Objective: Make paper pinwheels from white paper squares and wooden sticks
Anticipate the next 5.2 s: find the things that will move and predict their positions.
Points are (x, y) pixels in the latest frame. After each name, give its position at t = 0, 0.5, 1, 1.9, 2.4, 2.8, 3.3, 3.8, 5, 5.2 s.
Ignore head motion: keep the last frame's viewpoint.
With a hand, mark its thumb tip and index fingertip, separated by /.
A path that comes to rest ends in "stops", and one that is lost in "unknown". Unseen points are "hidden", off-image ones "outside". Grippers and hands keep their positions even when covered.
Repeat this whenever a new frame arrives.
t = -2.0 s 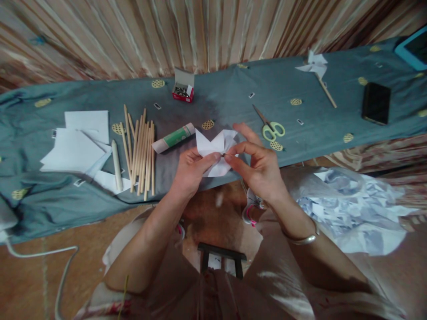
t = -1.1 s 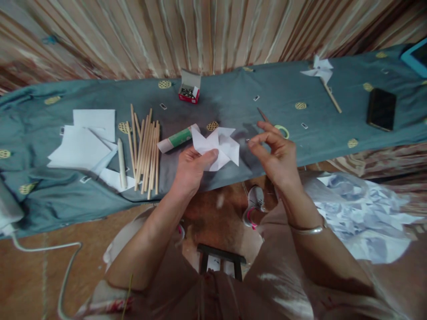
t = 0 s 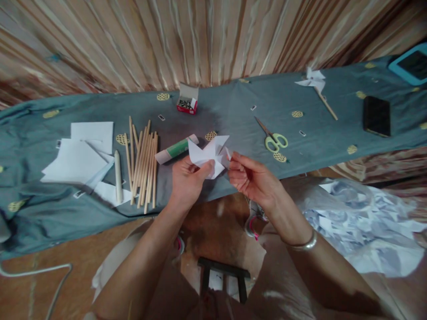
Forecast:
white paper pinwheel: (210, 156) (211, 156) (211, 156) (211, 155) (210, 155) (211, 156) (210, 156) (210, 155) (228, 170) (227, 170)
left hand: (217, 161)/(211, 160) (216, 159)/(211, 159) (217, 160)/(212, 161) (219, 160)/(213, 161) (219, 160)/(213, 161) (221, 159)/(213, 161) (219, 159)/(213, 161) (216, 158)/(210, 160) (229, 173)/(223, 175) (227, 174)/(219, 177)
right hand: (231, 155)/(234, 162) (224, 160)/(236, 167) (220, 159)/(235, 169) (218, 155)/(235, 170) (217, 154)/(233, 169) (216, 153)/(232, 170) (216, 152)/(233, 170) (218, 153)/(231, 169) (230, 173)/(232, 173) (231, 173)/(233, 172)

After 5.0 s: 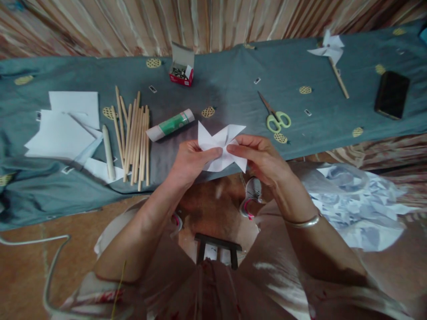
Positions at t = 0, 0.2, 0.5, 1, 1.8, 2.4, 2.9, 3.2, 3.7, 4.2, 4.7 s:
white paper pinwheel: (223, 148) (221, 147) (221, 148) (223, 148) (223, 149) (185, 120) (189, 124) (187, 124) (192, 126) (193, 126) (197, 129)
small metal thumbtack: hidden hidden hidden hidden hidden (232, 135) (228, 139) (226, 142) (228, 143) (228, 142) (227, 147)
left hand: (224, 151)/(218, 153) (222, 151)/(214, 155) (221, 151)/(213, 156) (223, 153)/(217, 153) (225, 154)/(218, 154) (191, 123)/(183, 119) (192, 128)/(187, 127) (191, 127)/(186, 124) (194, 128)/(191, 126) (195, 129)/(191, 125) (199, 132)/(194, 129)
right hand: (224, 149)/(227, 151) (225, 149)/(228, 150) (225, 148)/(227, 148) (222, 155)/(226, 152) (220, 152)/(226, 153) (241, 138)/(234, 139) (228, 138)/(223, 143) (227, 146)/(223, 146) (229, 145)/(228, 146) (230, 142)/(228, 145) (228, 149)/(228, 152)

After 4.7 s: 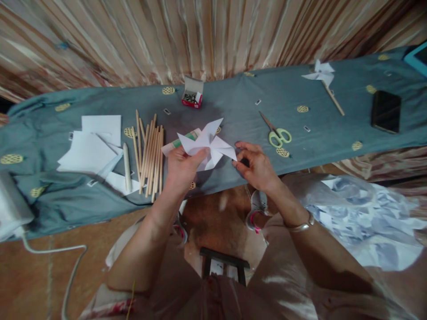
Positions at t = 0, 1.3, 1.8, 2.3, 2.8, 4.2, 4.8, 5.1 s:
white paper pinwheel: (207, 147) (221, 158) (222, 158) (221, 158) (221, 159) (224, 155) stops
left hand: (209, 150)/(204, 146) (227, 162)/(222, 160) (228, 161)/(222, 160) (229, 163)/(223, 160) (229, 163)/(223, 161) (228, 158)/(221, 158) stops
right hand: (234, 163)/(234, 165) (230, 162)/(230, 165) (230, 163)/(232, 165) (229, 163)/(231, 165) (229, 162)/(231, 164) (228, 155)/(233, 139) stops

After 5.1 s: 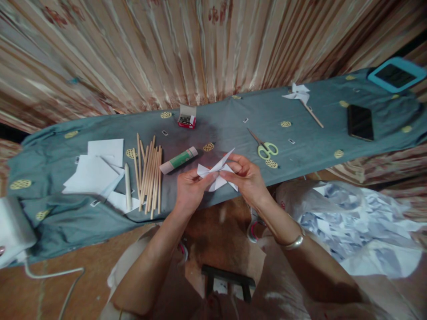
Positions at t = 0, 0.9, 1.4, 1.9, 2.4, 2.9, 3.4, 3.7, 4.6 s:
white paper pinwheel: (218, 172) (218, 170) (219, 170) (216, 171) (211, 170) (208, 170) (222, 165) (222, 166) (230, 165)
small metal thumbtack: (220, 172) (220, 172) (220, 172) (217, 172) (212, 173) (210, 171) (223, 165) (223, 166) (231, 165)
left hand: (220, 172)/(215, 175) (219, 172)/(216, 173) (221, 174)/(216, 172) (218, 173)/(214, 170) (213, 173)/(208, 171) (201, 169)/(197, 163) (162, 173)/(162, 165) (172, 172)/(171, 159) (161, 162)/(160, 159)
right hand: (218, 173)/(224, 158) (219, 172)/(225, 160) (219, 173)/(225, 161) (217, 173)/(222, 161) (211, 173)/(215, 163) (209, 171)/(214, 162) (222, 167)/(227, 158) (223, 168)/(228, 160) (230, 167)/(236, 160)

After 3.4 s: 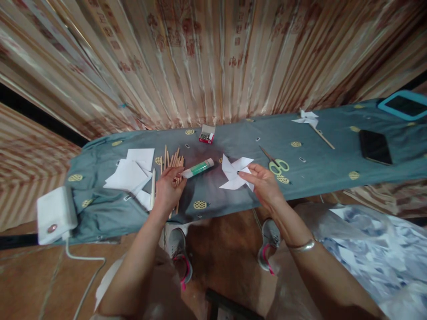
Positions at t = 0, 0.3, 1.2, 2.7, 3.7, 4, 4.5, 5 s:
white paper pinwheel: (237, 172) (237, 174) (244, 174) (243, 192) (229, 199) (233, 199) (223, 201) (223, 199)
small metal thumbtack: (238, 172) (238, 174) (245, 174) (246, 192) (229, 202) (235, 197) hidden hidden
wooden stick: hidden hidden hidden (218, 230) (220, 216) stops
left hand: (184, 178)/(184, 171) (192, 177)/(192, 167) (184, 168)/(183, 166) (231, 209)/(229, 211) (225, 208)/(224, 212) (223, 211)/(223, 214) (225, 209)/(226, 214) (224, 205)/(223, 215)
right hand: (237, 173)/(242, 168) (238, 174)/(243, 169) (244, 174)/(249, 170) (246, 194)/(249, 186) (232, 204)/(234, 199) (233, 197)/(235, 193) (235, 203)/(225, 195) (234, 203)/(226, 191)

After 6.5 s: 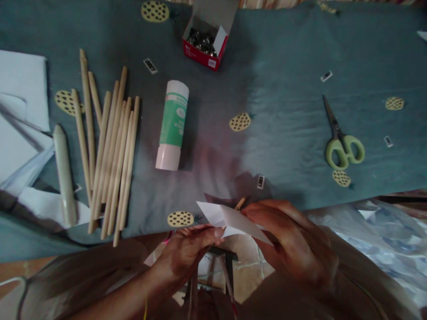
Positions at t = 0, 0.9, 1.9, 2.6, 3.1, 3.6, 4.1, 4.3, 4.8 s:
white paper pinwheel: (232, 220) (234, 221) (238, 203) (234, 195) (233, 192) (235, 193) (234, 191) stops
small metal thumbtack: hidden hidden (239, 204) (236, 195) hidden hidden hidden hidden hidden
wooden stick: (218, 238) (218, 237) (216, 246) (215, 265) (228, 272) (233, 265) (240, 268) (240, 271) (238, 268)
left hand: (229, 234)/(220, 240) (229, 235)/(220, 241) (228, 238)/(224, 224) (234, 249)/(227, 231) (244, 273)/(235, 252) (247, 265)/(239, 244) (250, 266)/(241, 247) (250, 272)/(241, 248) (247, 264)/(241, 247)
right hand: (251, 221)/(243, 214) (251, 221)/(243, 214) (245, 204)/(247, 197) (236, 199)/(244, 188) (233, 196)/(241, 185) (238, 197)/(238, 189) (237, 196)/(236, 182) (236, 194)/(235, 179) (234, 193)/(237, 181)

